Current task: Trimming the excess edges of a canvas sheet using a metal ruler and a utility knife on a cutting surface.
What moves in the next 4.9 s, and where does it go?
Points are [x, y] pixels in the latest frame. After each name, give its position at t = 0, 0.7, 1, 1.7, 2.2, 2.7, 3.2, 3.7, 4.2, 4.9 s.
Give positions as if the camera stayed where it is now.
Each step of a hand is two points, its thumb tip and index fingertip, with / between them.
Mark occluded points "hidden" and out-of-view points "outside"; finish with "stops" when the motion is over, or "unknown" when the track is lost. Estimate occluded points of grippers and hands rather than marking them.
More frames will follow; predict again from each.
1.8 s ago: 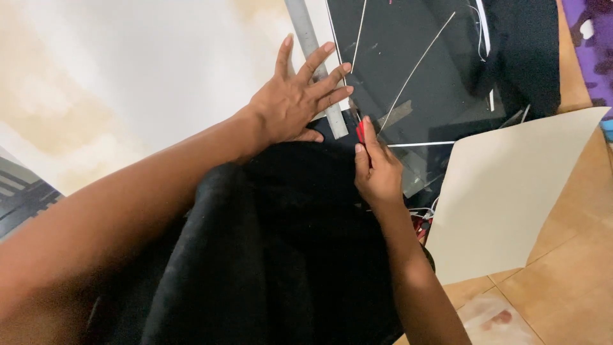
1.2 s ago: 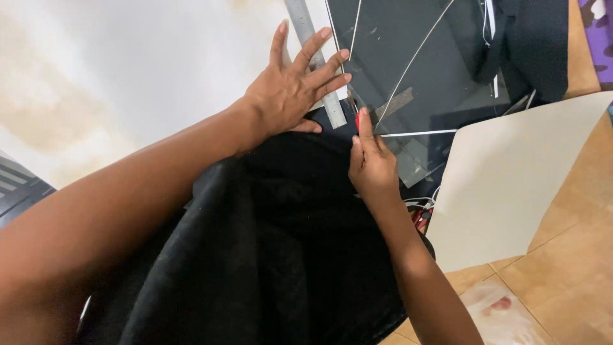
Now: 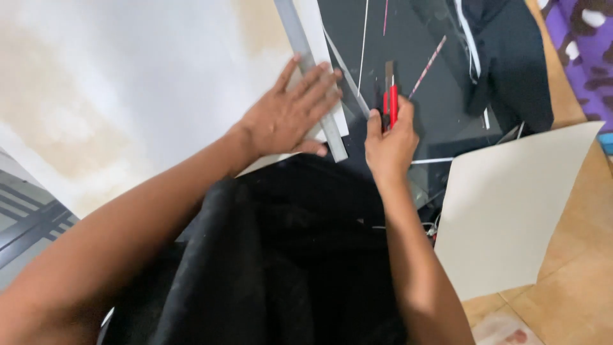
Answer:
red utility knife: [391, 99] [328, 47] stops
left hand: [326, 151]/[342, 87] [304, 51]/outside stops
right hand: [376, 108]/[392, 95] [329, 63]/[333, 28] stops

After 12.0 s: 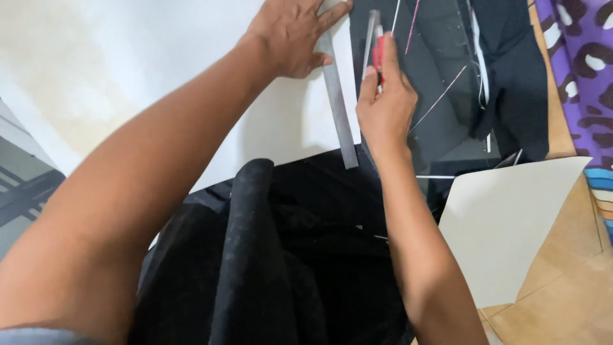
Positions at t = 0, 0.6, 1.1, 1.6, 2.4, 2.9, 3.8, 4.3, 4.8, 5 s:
red utility knife: [378, 51] outside [392, 106] [352, 162] [359, 134] [383, 135] [428, 139] [397, 141] [444, 146] [432, 147]
metal ruler: [327, 52] [327, 52] [327, 52] [327, 52] [302, 25] [319, 49] [453, 22] [408, 40] [496, 54] [498, 39]
white canvas sheet with tan stains: [168, 59] [168, 59] [168, 59] [168, 59] [168, 59] [168, 59] [212, 62] [164, 11] outside outside
left hand: [333, 59]/outside [330, 58]/outside [344, 69]/[347, 5] [350, 112]/[347, 116] [256, 254]/[257, 246] [224, 206]/[217, 202] outside unknown
right hand: [373, 71]/[391, 36] [359, 14]/[398, 13] [398, 97]/[392, 88] [352, 158]/[344, 149] [333, 149]/[355, 142] [364, 154]/[374, 147] [406, 149]/[414, 142] [380, 145]/[387, 147] [421, 150]/[424, 157] [415, 149]/[415, 148]

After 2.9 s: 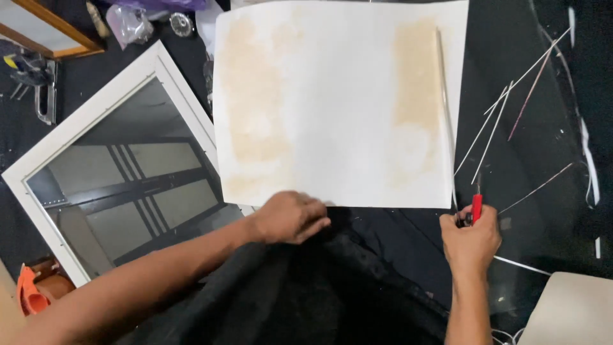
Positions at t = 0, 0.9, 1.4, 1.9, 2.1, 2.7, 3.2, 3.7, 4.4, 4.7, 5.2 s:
red utility knife: [477, 206] [526, 221] [493, 214] [545, 233] [531, 230] [523, 215] [480, 159] [391, 198] [429, 184] [512, 175] [525, 179]
metal ruler: [446, 120] [574, 119] [531, 125] outside outside [568, 146] [568, 146] [568, 146] [568, 146] [537, 133] [534, 131]
white canvas sheet with tan stains: [337, 105] [347, 116] [330, 78] [311, 33] [326, 22] [329, 38] [324, 52] [327, 56] [343, 53] [335, 56] [344, 74]
left hand: [328, 222]/[320, 219] [331, 34]/[321, 0] unknown
right hand: [454, 219]/[466, 214] [500, 226]/[510, 221] [473, 214]/[480, 218] [517, 230]/[519, 238] [511, 226]/[511, 227] [493, 199]/[493, 203] [456, 138]/[462, 144] [400, 174]/[401, 164] [427, 169]/[435, 164] [493, 172]/[526, 172] [510, 180]/[517, 183]

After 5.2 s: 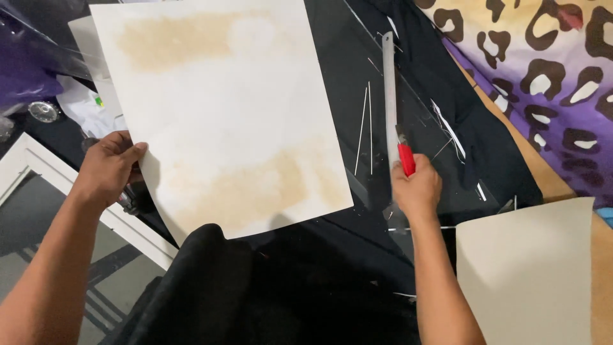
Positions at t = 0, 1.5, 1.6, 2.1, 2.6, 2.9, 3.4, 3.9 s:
red utility knife: [406, 158] [347, 129] [360, 150] [359, 185] [358, 187] [357, 187] [356, 194] [355, 192]
metal ruler: [392, 120] [322, 90] [324, 88] [336, 85] [332, 72] [330, 73] [331, 79] [320, 78]
white canvas sheet with tan stains: [228, 115] [237, 125] [241, 121] stops
left hand: [143, 141]/[148, 142] [287, 107]/[280, 71] [304, 95]/[290, 45] [325, 71]/[309, 10] [323, 71]/[305, 9] [322, 70]/[304, 9] [319, 48]/[302, 12] outside/[301, 2]
right hand: [395, 163]/[404, 163] [338, 132]/[351, 125] [347, 147]/[362, 139] [348, 189]/[358, 162] [347, 189]/[359, 163] [347, 189]/[357, 163] [347, 195]/[359, 171] [351, 191]/[360, 170]

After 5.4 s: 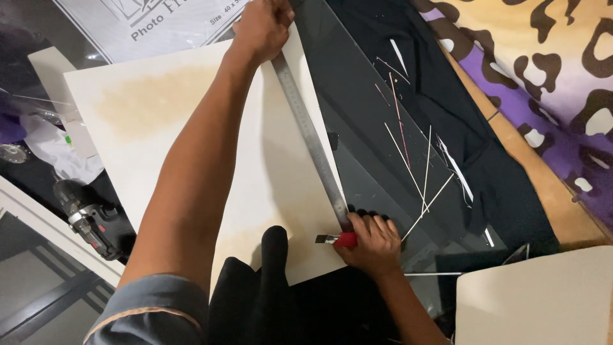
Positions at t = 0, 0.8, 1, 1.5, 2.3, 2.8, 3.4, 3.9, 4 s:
metal ruler: [305, 123] [303, 126] [305, 123] [313, 133] [322, 126] [325, 128] [329, 133] stops
left hand: [287, 17]/[293, 21] [276, 3]/[272, 11] [279, 11]/[270, 0] [305, 124]/[287, 67] [317, 111]/[305, 51] stops
right hand: [337, 235]/[351, 214] [338, 236]/[351, 215] [336, 237]/[354, 215] [333, 247]/[352, 221] [341, 230]/[356, 217] [343, 229]/[356, 216] [343, 230]/[356, 221] [343, 233]/[358, 226] [344, 231]/[359, 229]

